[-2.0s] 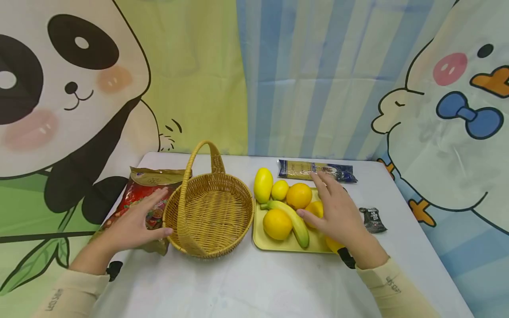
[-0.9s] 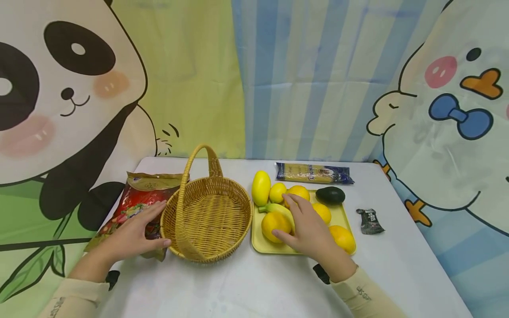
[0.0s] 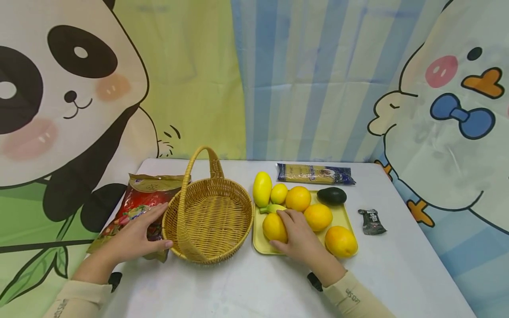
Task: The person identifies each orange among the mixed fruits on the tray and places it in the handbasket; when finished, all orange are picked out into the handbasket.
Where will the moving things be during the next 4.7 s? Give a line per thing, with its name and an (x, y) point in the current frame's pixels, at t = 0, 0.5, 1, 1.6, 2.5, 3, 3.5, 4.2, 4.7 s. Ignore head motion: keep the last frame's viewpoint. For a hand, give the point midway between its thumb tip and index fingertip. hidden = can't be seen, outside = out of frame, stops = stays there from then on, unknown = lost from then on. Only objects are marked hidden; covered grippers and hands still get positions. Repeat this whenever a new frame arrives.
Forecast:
orange: (276, 228) (276, 228) (277, 228) (281, 218) (275, 204) (264, 199) (251, 195) (231, 194) (218, 195)
right hand: (273, 227) (274, 229) (275, 228) (279, 218) (272, 204) (260, 199) (249, 196) (227, 194) (215, 197)

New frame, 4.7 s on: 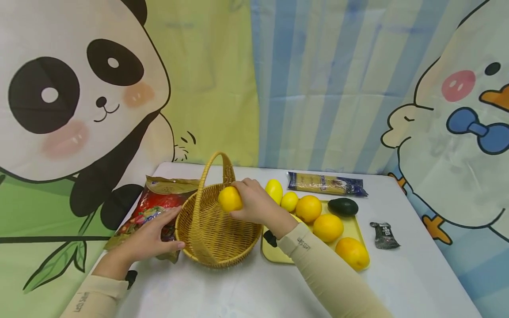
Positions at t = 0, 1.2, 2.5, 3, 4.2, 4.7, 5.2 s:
orange: (231, 199) (208, 208) (203, 215) (207, 215) stops
right hand: (227, 200) (204, 209) (200, 216) (213, 205) (286, 207) (312, 210) (330, 221)

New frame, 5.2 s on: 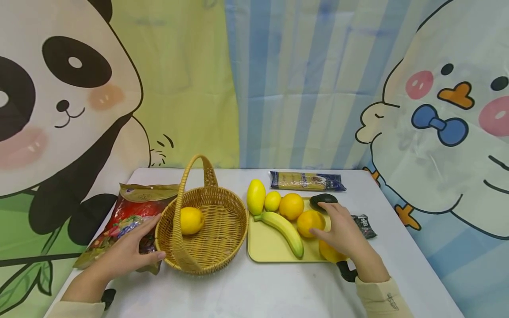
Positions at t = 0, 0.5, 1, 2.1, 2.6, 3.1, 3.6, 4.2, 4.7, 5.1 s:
orange: (332, 248) (332, 248) (332, 245) (335, 244) (337, 237) (334, 231) (327, 223) (312, 213) (292, 208) (276, 201)
right hand: (314, 217) (323, 230) (325, 241) (329, 242) (331, 234) (328, 228) (321, 220) (307, 211) (285, 207) (269, 202)

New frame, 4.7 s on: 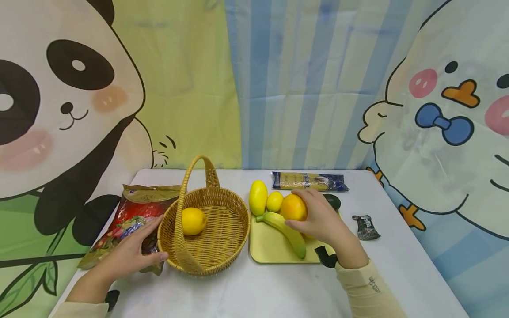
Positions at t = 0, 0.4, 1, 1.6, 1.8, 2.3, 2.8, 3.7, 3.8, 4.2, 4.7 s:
orange: (293, 208) (278, 202) (253, 199) (232, 197) (227, 198) (219, 200) (215, 206) (213, 210) (213, 210) (215, 212) (217, 218)
right hand: (287, 207) (270, 202) (245, 200) (224, 198) (219, 199) (211, 201) (208, 205) (206, 212) (207, 212) (208, 212) (214, 203)

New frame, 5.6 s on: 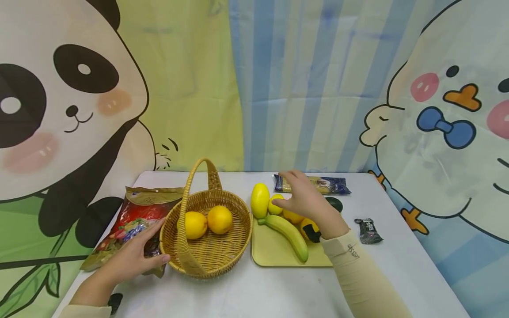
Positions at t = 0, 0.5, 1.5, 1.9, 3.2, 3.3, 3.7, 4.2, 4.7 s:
orange: (312, 230) (312, 230) (315, 227) (315, 227) (317, 222) (316, 219) (312, 213) (301, 203) (280, 196)
right hand: (273, 188) (297, 193) (311, 220) (312, 223) (314, 217) (313, 215) (309, 209) (297, 199) (275, 194)

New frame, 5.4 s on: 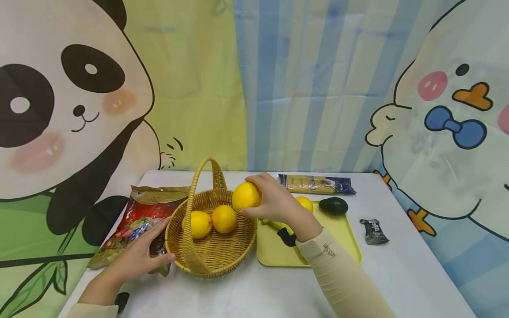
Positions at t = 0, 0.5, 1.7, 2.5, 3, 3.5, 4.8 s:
orange: (247, 198) (218, 208) (188, 243) (189, 250) (195, 249) stops
right hand: (241, 196) (212, 207) (183, 243) (182, 259) (188, 256) (205, 226) (290, 186)

